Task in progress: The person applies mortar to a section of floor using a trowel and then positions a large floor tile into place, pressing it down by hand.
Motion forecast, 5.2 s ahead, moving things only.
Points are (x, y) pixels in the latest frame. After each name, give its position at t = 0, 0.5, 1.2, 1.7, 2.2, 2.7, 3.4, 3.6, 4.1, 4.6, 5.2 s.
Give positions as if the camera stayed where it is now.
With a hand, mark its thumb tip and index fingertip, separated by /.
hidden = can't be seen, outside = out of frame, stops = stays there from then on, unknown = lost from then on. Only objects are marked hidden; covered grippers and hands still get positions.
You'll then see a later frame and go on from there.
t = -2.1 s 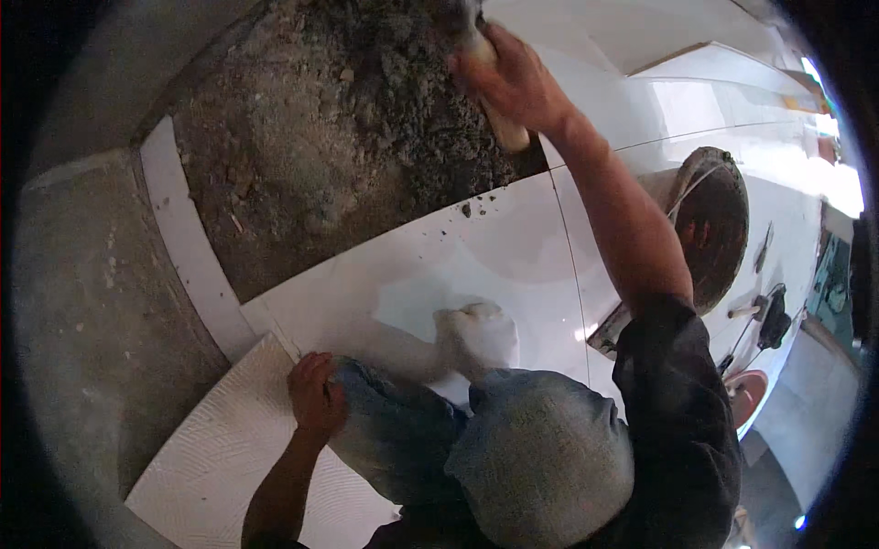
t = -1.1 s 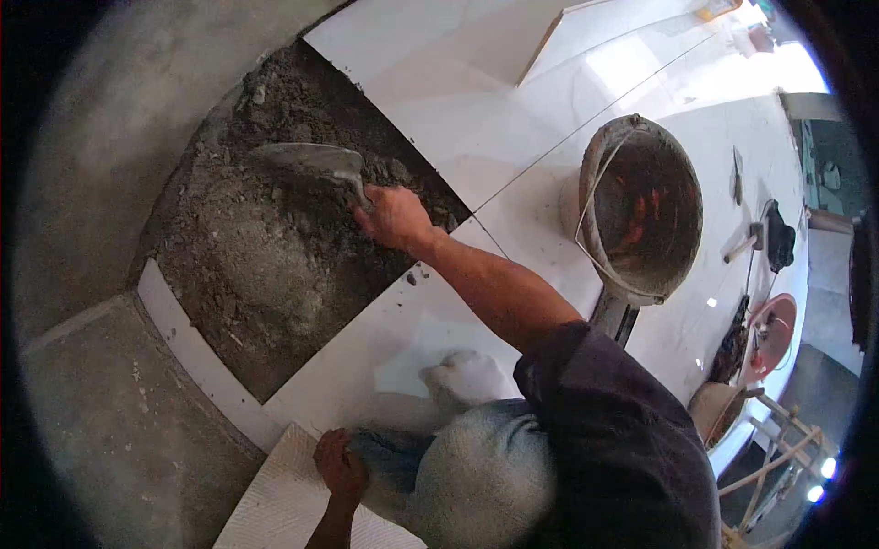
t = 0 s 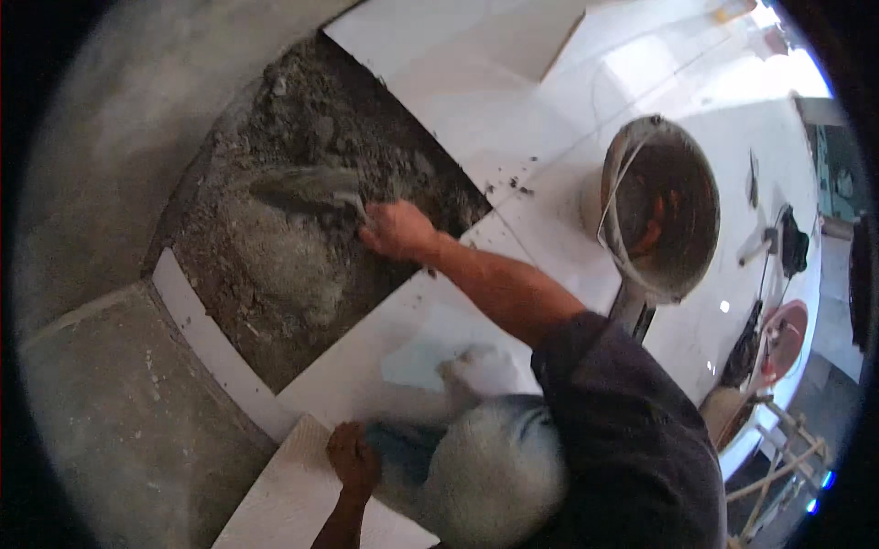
trowel with wooden handle: (343, 196) (371, 156) (365, 119) (403, 137) (401, 135) (410, 138) (350, 151) (293, 201) (301, 221) stops
right hand: (362, 239)/(368, 219) (391, 209)/(399, 193) (369, 162)/(383, 147) (403, 168)/(411, 164) (413, 183)/(423, 181) (400, 179)/(406, 169) (362, 200)/(376, 188) (311, 243)/(323, 229) (484, 200)/(509, 166) (539, 155)/(567, 136) (481, 243)/(498, 203)

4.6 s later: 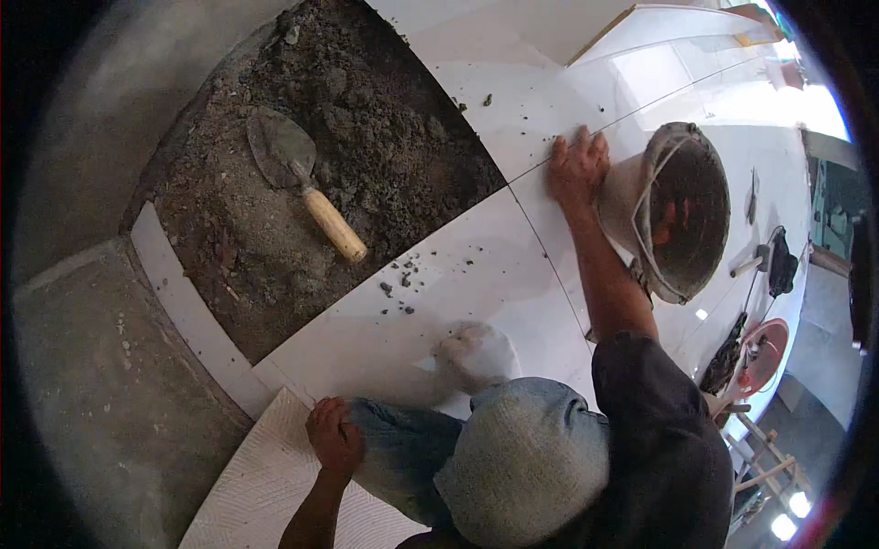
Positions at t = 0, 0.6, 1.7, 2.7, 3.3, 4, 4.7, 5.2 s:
trowel with wooden handle: (299, 176) (299, 176) (299, 176) (266, 165) stops
narrow cut tile strip: (181, 302) (181, 302) (181, 302) (181, 302) (189, 296) (177, 307) (136, 327) (169, 352)
left hand: (346, 423)/(345, 409) (346, 421)/(345, 407) (355, 421)/(350, 405) (361, 411)/(354, 396) (372, 404)/(365, 390) (370, 411)/(365, 392) (150, 304)/(138, 304) (163, 309)/(154, 305)
right hand: (558, 139)/(587, 125) (489, 219)/(512, 181) (340, 188)/(353, 147) (313, 200)/(308, 166) (232, 318)/(246, 307) (213, 317)/(229, 309) (213, 376)/(215, 357) (226, 408)/(223, 375)

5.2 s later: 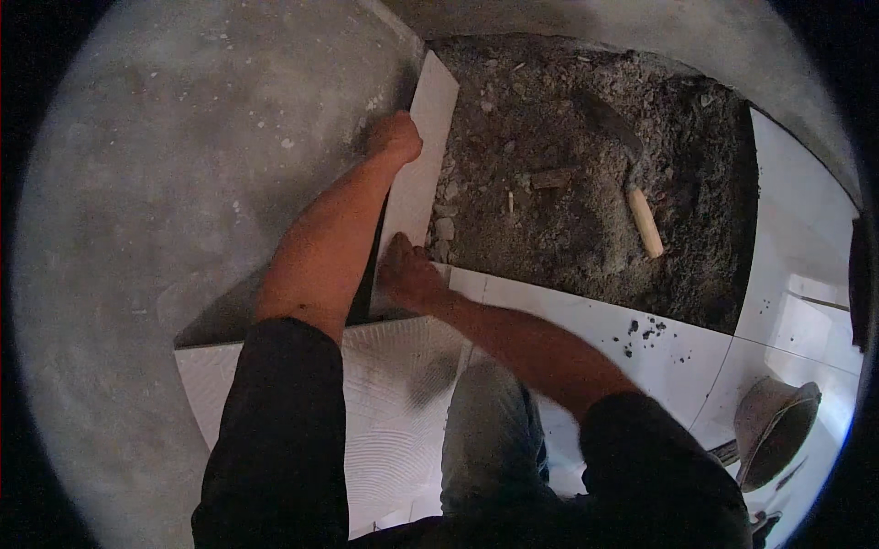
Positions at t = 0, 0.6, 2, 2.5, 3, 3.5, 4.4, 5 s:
trowel with wooden handle: (632, 162) (632, 162) (632, 162) (634, 164) (722, 176) (701, 179) (687, 129) (654, 128)
narrow cut tile strip: (416, 176) (414, 223) (420, 284) (427, 280) (418, 276) stops
left hand: (415, 135)/(405, 122) (385, 233)/(378, 234) (443, 245)/(436, 231) (424, 257)/(423, 243) (570, 167)/(533, 142) (602, 201)/(587, 170) (595, 231)/(573, 191) (576, 190)/(541, 174)
right hand: (393, 268)/(415, 241) (664, 255)/(659, 256) (699, 255)/(689, 249) (640, 221)/(654, 208) (707, 214)/(720, 205) (705, 229)/(714, 206) (697, 180)/(696, 157) (681, 175)/(673, 147)

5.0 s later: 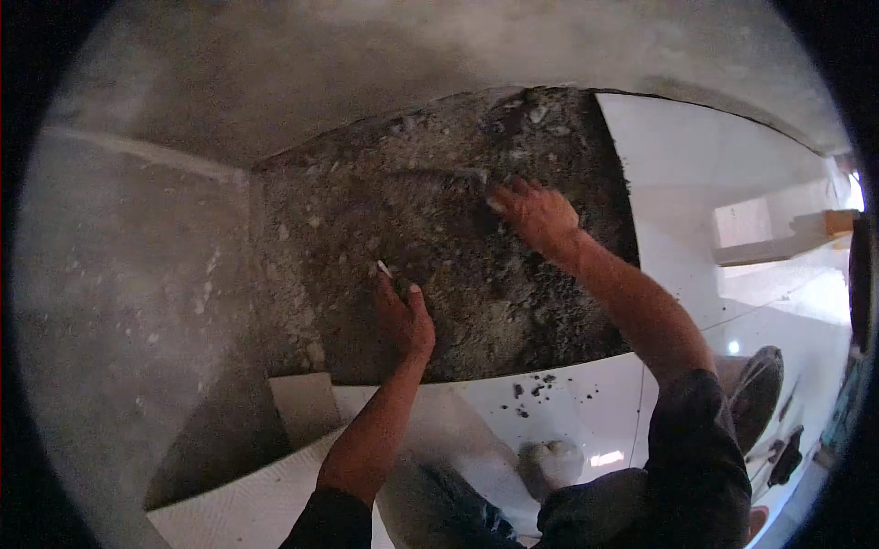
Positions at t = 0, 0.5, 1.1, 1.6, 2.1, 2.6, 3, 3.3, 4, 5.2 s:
trowel with wooden handle: (474, 180) (585, 144) (593, 158) (576, 154) (517, 156) (522, 184) (582, 195) (579, 182) (558, 177) (568, 182)
left hand: (409, 284)/(380, 272) (429, 276)/(397, 269) unknown
right hand: (524, 213)/(507, 186) (558, 156)/(567, 161) (570, 199)/(589, 185) (548, 199)/(561, 179) (515, 212)/(531, 183) (520, 236)/(530, 220) (583, 209)/(577, 225) (578, 190)/(578, 209) (558, 216)/(559, 203) (564, 223)/(567, 215)

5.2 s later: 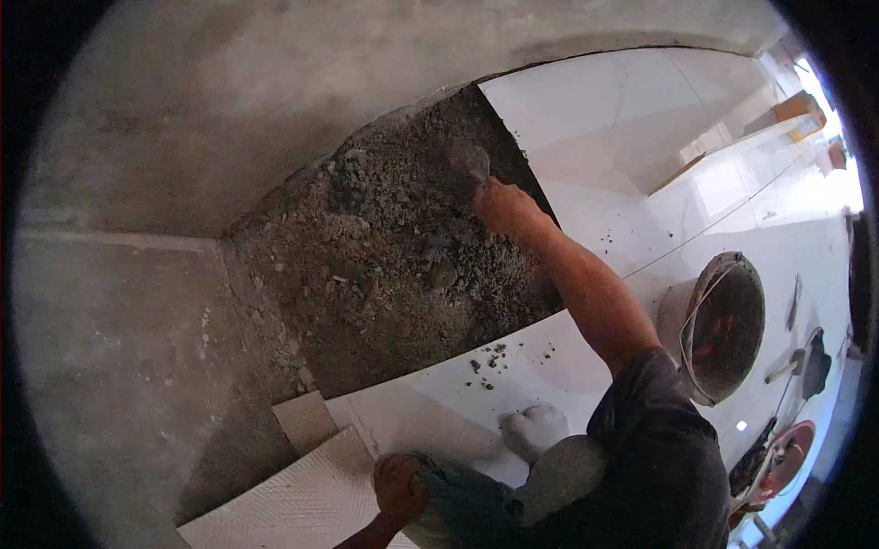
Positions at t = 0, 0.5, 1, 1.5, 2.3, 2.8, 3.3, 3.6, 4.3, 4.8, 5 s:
trowel with wooden handle: (477, 170) (483, 109) (498, 111) (508, 186) (530, 162) (560, 244) (566, 256) (545, 220) (560, 257) (580, 292) (579, 294)
right hand: (485, 207)/(488, 200) (476, 129)/(500, 118) (500, 115)/(508, 104) (501, 169)/(506, 163) (533, 167)/(546, 157) (566, 251)/(582, 241) (583, 253)/(590, 244) (557, 238)/(568, 232) (577, 281)/(595, 269) (588, 290)/(612, 275) (580, 290)/(604, 274)

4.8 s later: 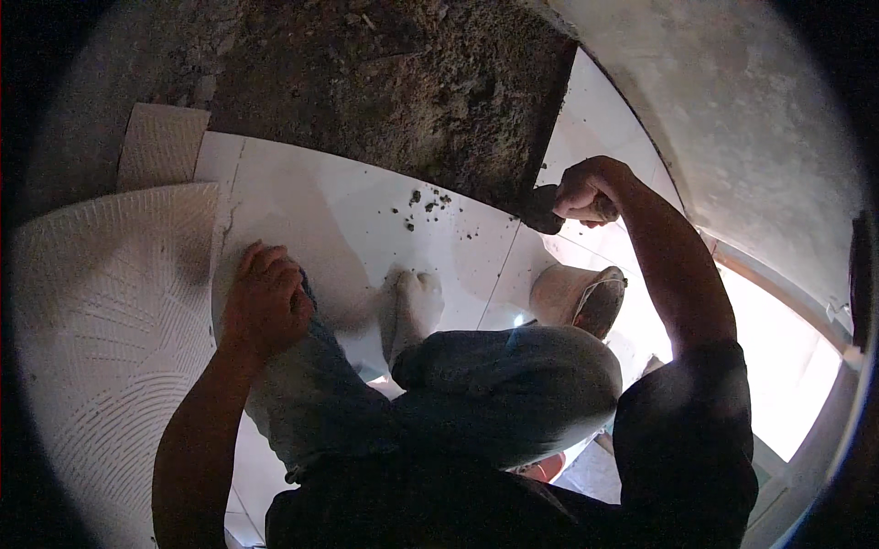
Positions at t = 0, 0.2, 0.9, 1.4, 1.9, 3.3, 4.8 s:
trowel with wooden handle: (549, 209) (550, 209) (550, 201) (539, 194) (570, 129) (576, 133) (397, 135)
left hand: (295, 291)/(294, 276) (298, 291)/(295, 277) (294, 289)/(292, 273) (295, 290)/(295, 273) (290, 293)/(290, 277) (288, 297)/(287, 280) (275, 307)/(276, 292)
right hand: (562, 212)/(581, 216) (559, 207)/(577, 212) (557, 202)/(576, 206) (546, 196)/(561, 202) (588, 136)/(585, 130) (593, 134)/(598, 141) (562, 63)/(587, 65)

